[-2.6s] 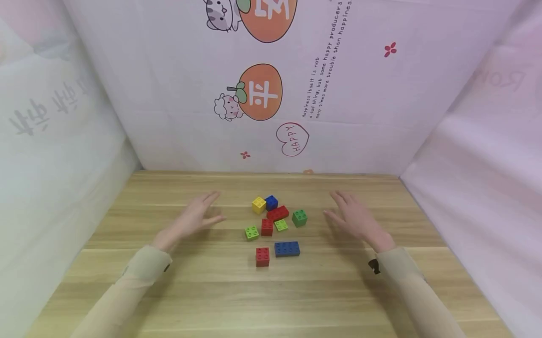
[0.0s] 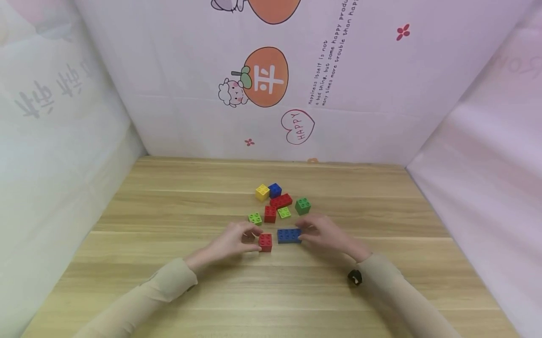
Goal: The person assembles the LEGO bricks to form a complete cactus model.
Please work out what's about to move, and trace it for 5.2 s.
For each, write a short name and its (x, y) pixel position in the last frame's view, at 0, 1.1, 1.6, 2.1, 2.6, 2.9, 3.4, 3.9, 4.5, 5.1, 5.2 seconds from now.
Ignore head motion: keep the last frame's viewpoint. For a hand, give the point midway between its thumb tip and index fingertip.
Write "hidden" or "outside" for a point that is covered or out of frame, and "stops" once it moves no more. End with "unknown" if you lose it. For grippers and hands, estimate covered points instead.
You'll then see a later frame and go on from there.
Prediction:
long blue brick: (289, 236) (289, 235) (289, 236) (290, 236) (288, 232) (285, 232) (280, 233) (277, 235) (273, 234) stops
right hand: (302, 232) (294, 236) (294, 236) (296, 236) (294, 234) (291, 234) (285, 235) (282, 235) (279, 236) stops

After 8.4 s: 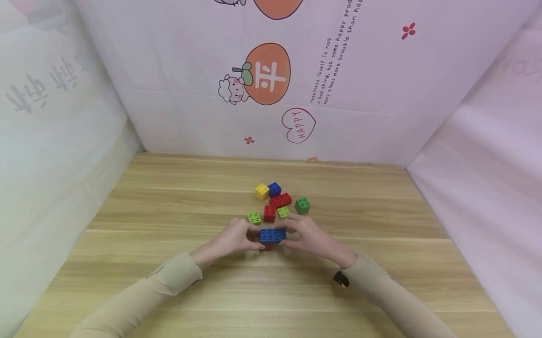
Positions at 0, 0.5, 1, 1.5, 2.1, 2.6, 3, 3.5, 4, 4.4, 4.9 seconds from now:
lime green square brick: (254, 218) (254, 218) (254, 218) (254, 218) (254, 218) (254, 218) (254, 218) (254, 216) (257, 215) (260, 217) (265, 224)
left hand: (270, 243) (271, 242) (269, 241) (261, 221) (259, 221) (260, 224) (259, 222) (260, 219) (263, 217) (266, 220) (272, 227)

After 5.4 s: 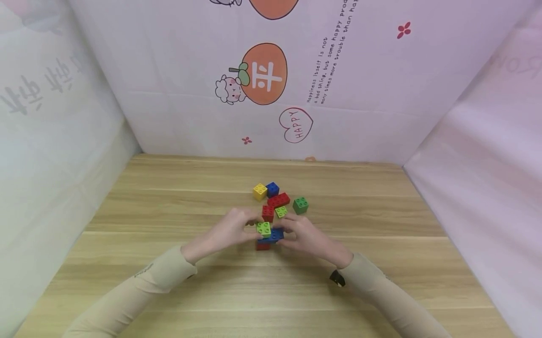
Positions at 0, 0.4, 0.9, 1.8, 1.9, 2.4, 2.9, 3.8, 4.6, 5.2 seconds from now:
left hand: (270, 232) (270, 233) (269, 233) (270, 234) (270, 234) (270, 234) (271, 234) (267, 207) (266, 202) (271, 201)

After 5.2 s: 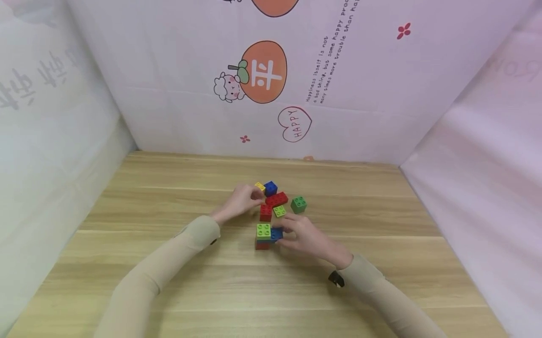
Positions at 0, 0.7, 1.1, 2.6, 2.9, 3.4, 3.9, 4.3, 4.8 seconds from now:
long red brick: (277, 199) (278, 199) (278, 199) (257, 199) (250, 197) (250, 202) (254, 206) (255, 217) (258, 223)
left hand: (270, 201) (277, 199) (280, 201) (259, 201) (253, 199) (251, 203) (255, 207) (256, 218) (259, 223)

